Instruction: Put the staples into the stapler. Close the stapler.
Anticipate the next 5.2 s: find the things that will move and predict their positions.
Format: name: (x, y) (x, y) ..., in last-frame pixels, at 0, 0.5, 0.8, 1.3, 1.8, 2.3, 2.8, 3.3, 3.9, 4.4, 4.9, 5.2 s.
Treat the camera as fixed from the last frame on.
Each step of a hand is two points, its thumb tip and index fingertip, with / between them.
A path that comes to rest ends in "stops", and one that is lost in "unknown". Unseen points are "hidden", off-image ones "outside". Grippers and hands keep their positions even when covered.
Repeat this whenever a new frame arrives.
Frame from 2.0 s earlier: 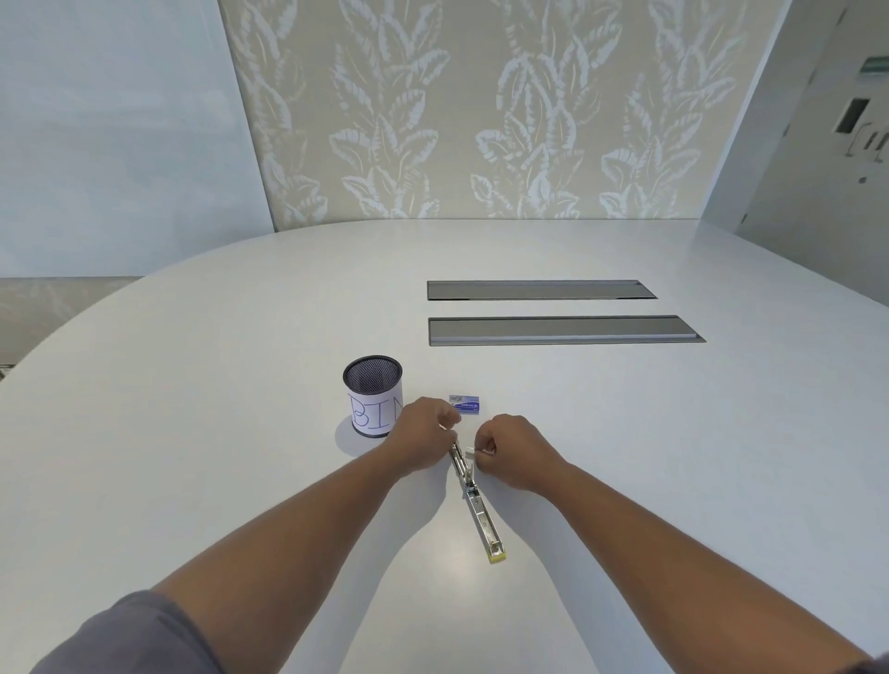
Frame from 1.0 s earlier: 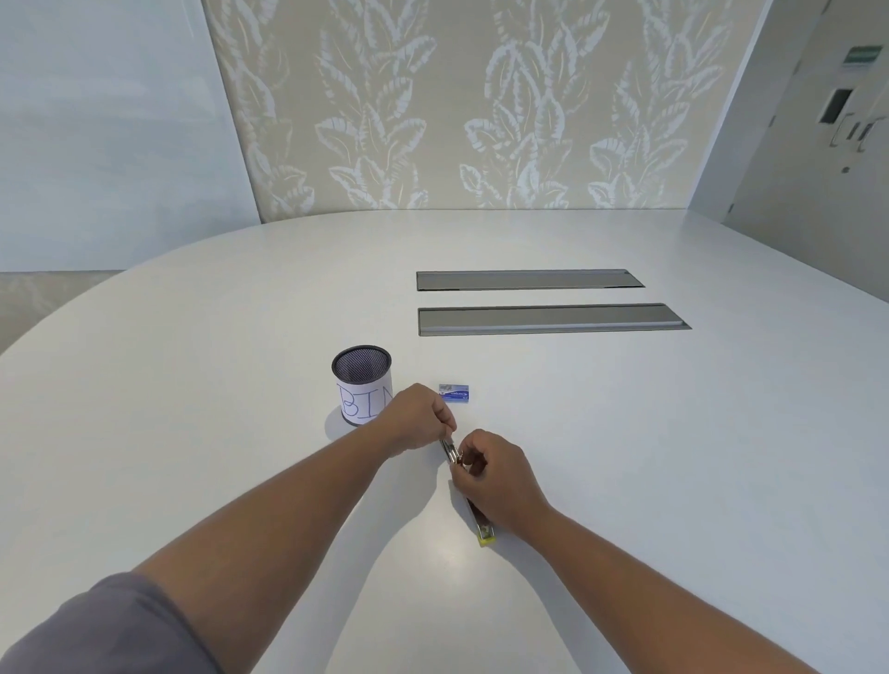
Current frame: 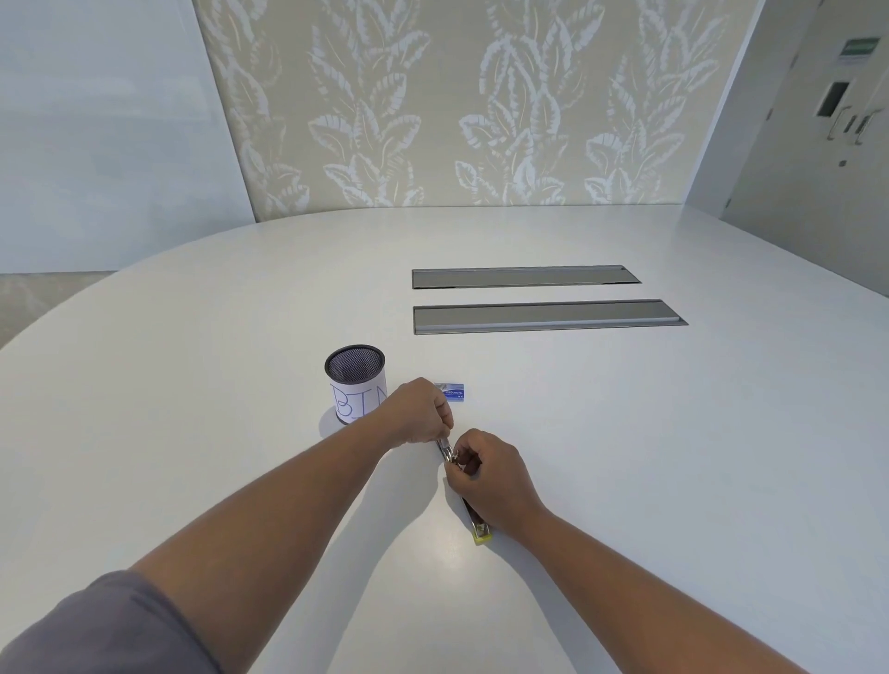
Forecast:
metal stapler with yellow tips: (460, 482) (463, 491) (463, 491) (461, 483) (458, 485) (460, 483) (460, 481) (458, 477) (464, 473) (456, 439) (449, 429) (450, 428)
left hand: (441, 435)/(448, 433) (448, 454)/(451, 442) (449, 457)/(442, 428) (430, 433)/(434, 429) (427, 432)/(434, 429) (427, 435)/(433, 431) (431, 432)/(434, 431) (445, 440)/(438, 432) (443, 444)/(433, 434) (444, 437)/(430, 433) (432, 437)/(427, 431) (435, 389)/(422, 429)
right hand: (453, 466)/(461, 465) (453, 467)/(460, 464) (454, 466)/(463, 467) (451, 468)/(462, 465) (449, 459)/(447, 455) (443, 448)/(439, 447) (441, 452)/(453, 409) (448, 488)/(460, 408) (469, 495)/(459, 408) (452, 437)/(458, 416) (461, 442)/(455, 433) (465, 438)/(461, 439)

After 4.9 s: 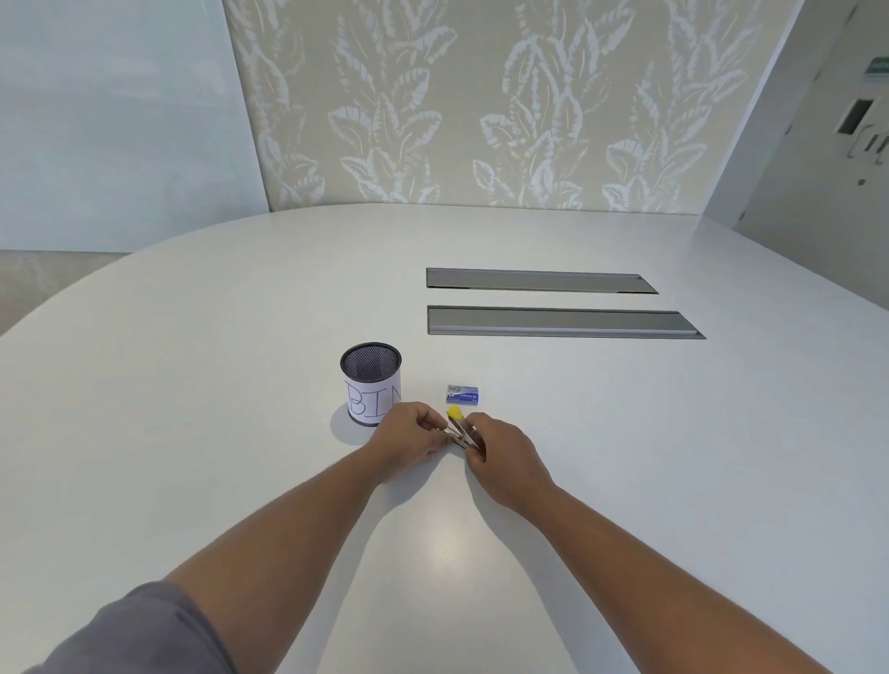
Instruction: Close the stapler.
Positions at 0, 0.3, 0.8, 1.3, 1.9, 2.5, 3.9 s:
left hand: (445, 440)/(440, 434) (452, 393)/(436, 433) (461, 410)/(455, 425) (452, 411)/(461, 411) (447, 404)/(441, 427) (448, 400)/(434, 427) (453, 401)/(438, 435)
right hand: (475, 447)/(469, 438) (479, 444)/(476, 445) (471, 443)/(471, 422) (459, 441)/(469, 443) (455, 448)/(466, 445) (452, 449)/(473, 459) (452, 447)/(473, 457)

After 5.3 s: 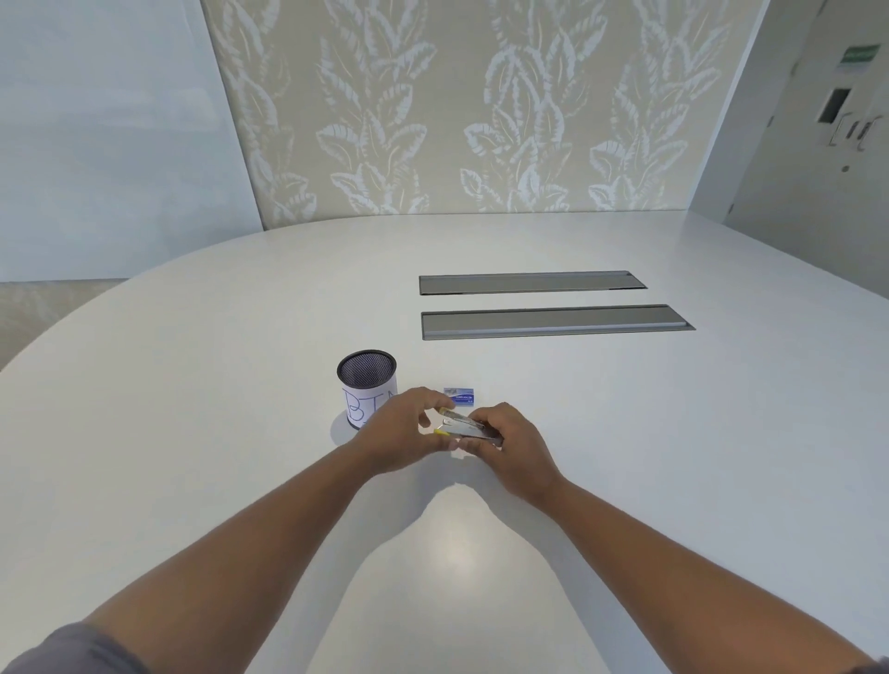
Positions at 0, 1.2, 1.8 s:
metal stapler with yellow tips: (467, 428) (454, 457) (455, 458)
left hand: (457, 443)/(454, 406) (437, 477)/(439, 461) (443, 478)/(434, 444)
right hand: (463, 440)/(467, 424) (475, 465)/(476, 464) (477, 462)/(480, 460)

